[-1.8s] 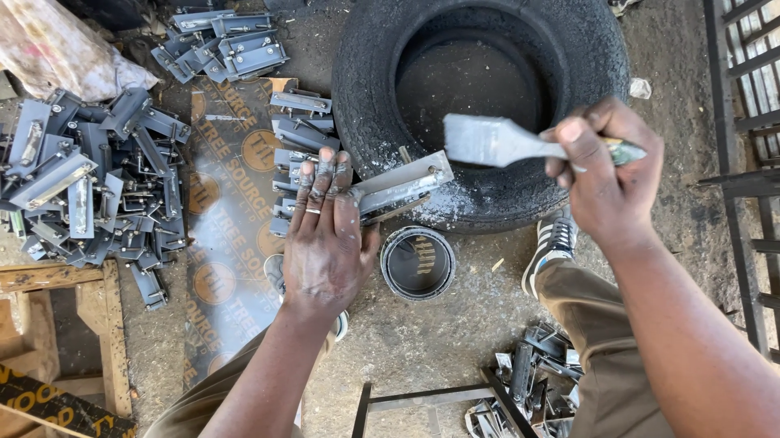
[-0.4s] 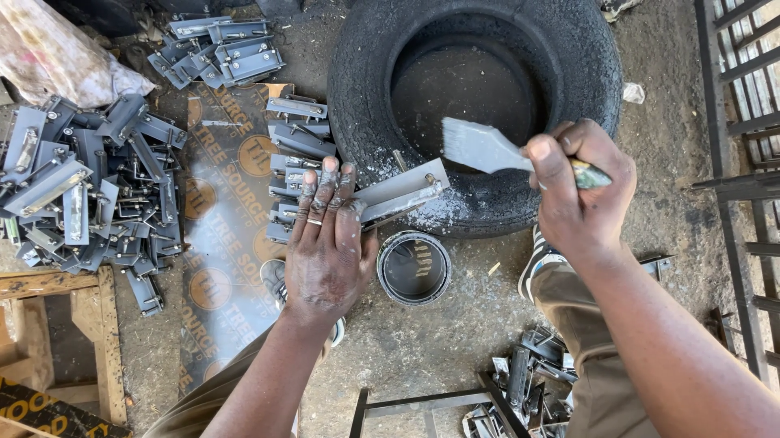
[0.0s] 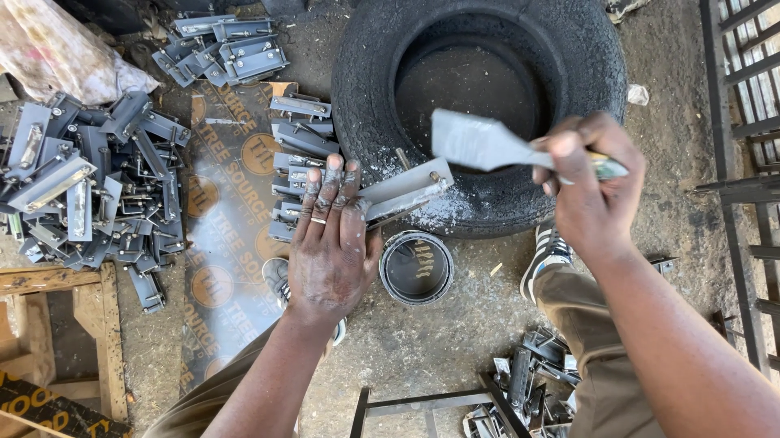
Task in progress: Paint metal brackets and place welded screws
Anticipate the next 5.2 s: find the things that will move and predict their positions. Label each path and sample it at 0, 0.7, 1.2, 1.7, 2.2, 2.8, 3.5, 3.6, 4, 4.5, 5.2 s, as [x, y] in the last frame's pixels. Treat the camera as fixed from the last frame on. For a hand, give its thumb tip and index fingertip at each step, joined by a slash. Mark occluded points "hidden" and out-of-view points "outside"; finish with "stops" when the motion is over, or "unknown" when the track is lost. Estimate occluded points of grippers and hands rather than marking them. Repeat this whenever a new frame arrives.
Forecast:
paintbrush: [518, 150] [502, 157] [492, 156] [488, 162] [478, 166] [435, 243] [422, 240] [433, 249] stops
gray painted bracket with welded screws: [402, 190] [337, 162] [264, 148] [302, 188] [325, 193] [314, 202] stops
left hand: [368, 224]/[364, 202] [346, 198]/[302, 174] [280, 183]/[246, 182] [295, 207]/[262, 181] [323, 212]/[294, 184] [410, 265]/[394, 239] [515, 250]/[499, 211] [536, 219]/[507, 175] [657, 279]/[639, 235] outside outside
right hand: [565, 143]/[558, 157] [512, 128]/[514, 157] [503, 125]/[506, 152] [500, 133]/[501, 157] [487, 141]/[488, 161] [448, 246]/[448, 241] [471, 264]/[488, 255] [481, 246]/[495, 237] [601, 303]/[607, 306] [720, 382]/[697, 353] [586, 387]/[583, 352]

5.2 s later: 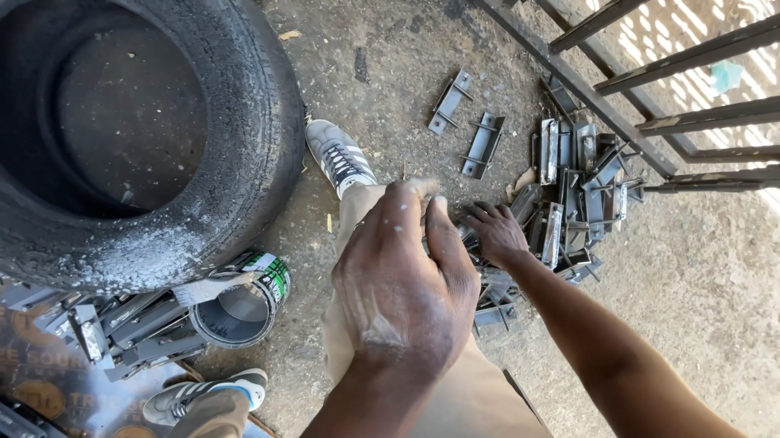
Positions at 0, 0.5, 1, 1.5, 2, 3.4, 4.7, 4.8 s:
bare metal angle bracket: hidden [479, 198] [527, 225] outside outside [150, 226] [22, 330] [22, 330]
metal strip with welded screws: hidden hidden [541, 257] hidden outside outside outside outside
metal strip with welded screws: hidden hidden hidden outside [42, 366] hidden hidden hidden
left hand: [435, 205]/[434, 189] [453, 184]/[440, 184] [422, 192]/[413, 186] outside [62, 373]/[52, 374] outside outside outside
right hand: [480, 240]/[457, 214] [476, 216]/[484, 211] [531, 206]/[496, 202] outside [13, 416]/[39, 376] [170, 217]/[185, 186] [67, 284]/[109, 266] [75, 256]/[109, 243]

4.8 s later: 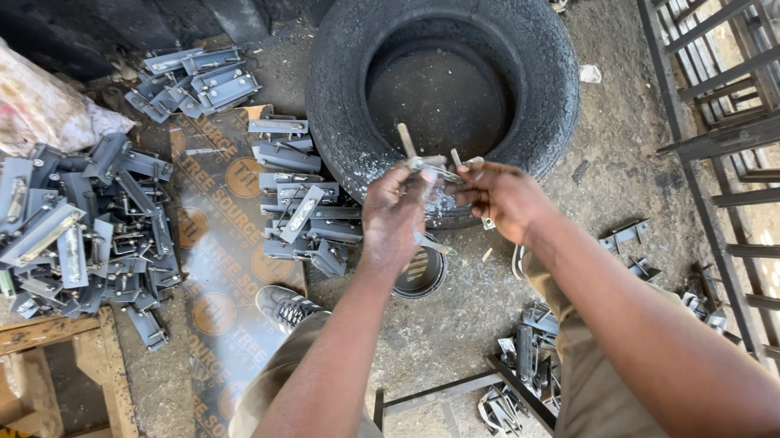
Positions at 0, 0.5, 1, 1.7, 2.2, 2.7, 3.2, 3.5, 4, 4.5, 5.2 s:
bare metal angle bracket: [480, 192] [480, 192] [480, 192] [446, 176] [366, 158] [392, 166] [403, 161] [411, 161] [409, 183] [425, 189] [438, 179]
metal strip with welded screws: [429, 168] [518, 163] [507, 161] [488, 147] stops
metal strip with welded screws: hidden [499, 187] [484, 186] [464, 185] [530, 139] [502, 180] [505, 173] [502, 171] [495, 167] stops
left hand: [431, 178]/[439, 167] [431, 181]/[435, 180] [428, 175]/[437, 177] [436, 169]/[433, 179] [358, 133]/[373, 154] [385, 140]/[392, 170] [383, 129]/[402, 149] [384, 127]/[408, 128] [379, 124]/[412, 160] [405, 131]/[429, 157] [420, 141]/[436, 147]
right hand: [466, 169]/[458, 174] [550, 173]/[546, 174] [490, 192]/[497, 184] [458, 190]/[464, 183] [557, 105]/[540, 145] [505, 178]/[500, 180] [509, 194]/[515, 182] [453, 157]/[444, 167] [442, 199]/[430, 206] [430, 200]/[418, 214] [433, 185]/[424, 231]

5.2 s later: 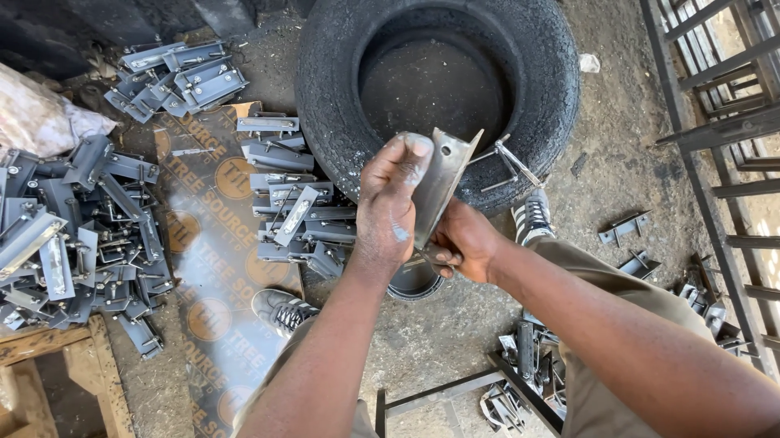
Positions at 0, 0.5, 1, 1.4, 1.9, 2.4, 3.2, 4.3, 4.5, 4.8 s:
paintbrush: [417, 245] [417, 245] [417, 245] [417, 245] [417, 245] [417, 245] [419, 240] [411, 269] [412, 279] [419, 286]
bare metal angle bracket: [441, 185] [440, 184] [413, 155] [418, 155] [424, 153] [441, 159] [371, 151] [369, 161] [371, 166] [373, 166]
left hand: [421, 144]/[438, 149] [435, 150]/[438, 149] [379, 141]/[379, 142] [380, 148]/[380, 142] [367, 151]/[374, 148] [380, 162]/[388, 173] [355, 162]/[363, 174] [355, 174]/[364, 185] [359, 180]/[370, 191] [361, 184]/[372, 193]
right hand: [434, 186]/[426, 235] [437, 193]/[417, 232] [451, 160]/[433, 159] [450, 159]/[436, 146] [455, 141]/[443, 171] [484, 112]/[436, 170] [433, 255]/[443, 248] [419, 273]/[419, 270] [421, 287]/[424, 285] [426, 291]/[427, 288]

